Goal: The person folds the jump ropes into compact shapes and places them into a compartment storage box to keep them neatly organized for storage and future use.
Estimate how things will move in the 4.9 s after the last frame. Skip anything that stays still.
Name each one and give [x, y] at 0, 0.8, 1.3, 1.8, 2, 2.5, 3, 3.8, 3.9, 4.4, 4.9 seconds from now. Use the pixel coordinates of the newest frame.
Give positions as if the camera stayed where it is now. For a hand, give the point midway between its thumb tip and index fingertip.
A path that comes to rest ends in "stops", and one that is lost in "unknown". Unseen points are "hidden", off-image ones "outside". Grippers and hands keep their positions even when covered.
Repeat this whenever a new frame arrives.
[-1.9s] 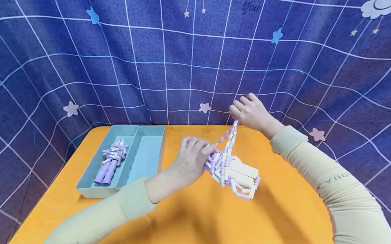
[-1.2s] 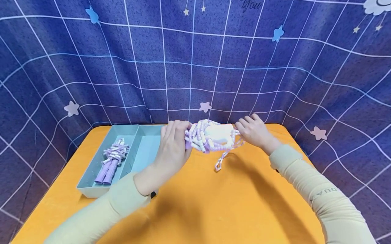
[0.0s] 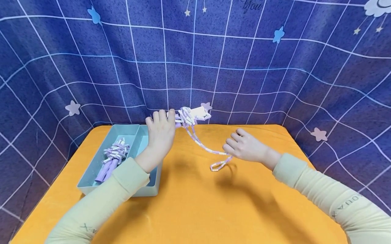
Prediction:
purple and white beaded jump rope: [185, 117] [197, 131] [214, 146] [228, 164] [230, 168] [224, 168] [219, 166] [211, 151] [209, 148] [204, 135] [194, 122]
left hand: [167, 114] [180, 124] [198, 137] [214, 150] [214, 153] [209, 156] [204, 156] [191, 141] [188, 139] [183, 128] [174, 117]
right hand: [223, 146] [223, 121] [223, 102] [224, 99] [224, 103] [223, 115] [230, 119] [230, 135] [229, 137] [221, 153] [216, 160]

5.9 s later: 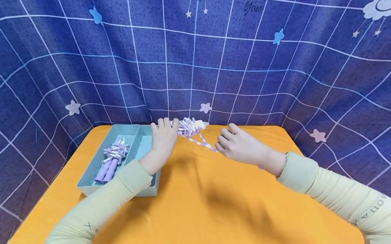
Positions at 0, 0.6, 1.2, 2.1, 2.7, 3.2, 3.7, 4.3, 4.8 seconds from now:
purple and white beaded jump rope: [187, 127] [204, 146] [221, 165] [222, 180] [219, 157] [209, 136] [199, 129] [200, 135] [205, 143]
left hand: [169, 122] [189, 136] [206, 151] [209, 164] [204, 147] [188, 132] [178, 124] [180, 131] [187, 135]
right hand: [219, 142] [219, 122] [221, 112] [231, 113] [228, 131] [220, 148] [219, 164] [217, 156] [212, 140]

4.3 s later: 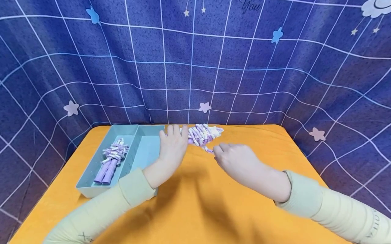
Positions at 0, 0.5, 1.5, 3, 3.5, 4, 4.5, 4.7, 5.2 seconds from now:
purple and white beaded jump rope: [199, 135] [204, 143] [211, 145] [209, 141] [207, 140] [207, 140] [208, 140] [208, 139] [206, 136]
left hand: [178, 131] [186, 135] [189, 138] stops
right hand: [216, 156] [210, 140] [217, 124] [227, 135] [224, 136] [224, 132] [224, 133] [224, 130] [224, 124]

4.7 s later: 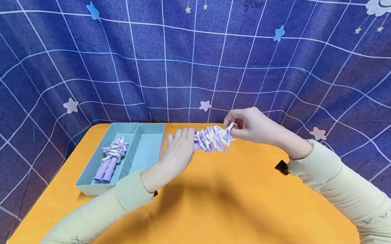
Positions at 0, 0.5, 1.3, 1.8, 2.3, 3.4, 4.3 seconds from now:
purple and white beaded jump rope: [209, 138] [207, 135] [207, 136] [206, 133] [207, 133] [202, 137] [200, 137]

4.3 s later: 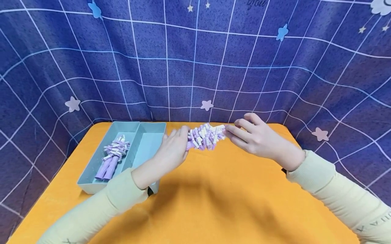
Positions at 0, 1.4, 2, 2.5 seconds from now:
purple and white beaded jump rope: [202, 137] [181, 132] [147, 133] [148, 141]
left hand: [183, 140] [166, 138] [137, 143] [136, 150]
right hand: [224, 132] [235, 134] [233, 143] [228, 150]

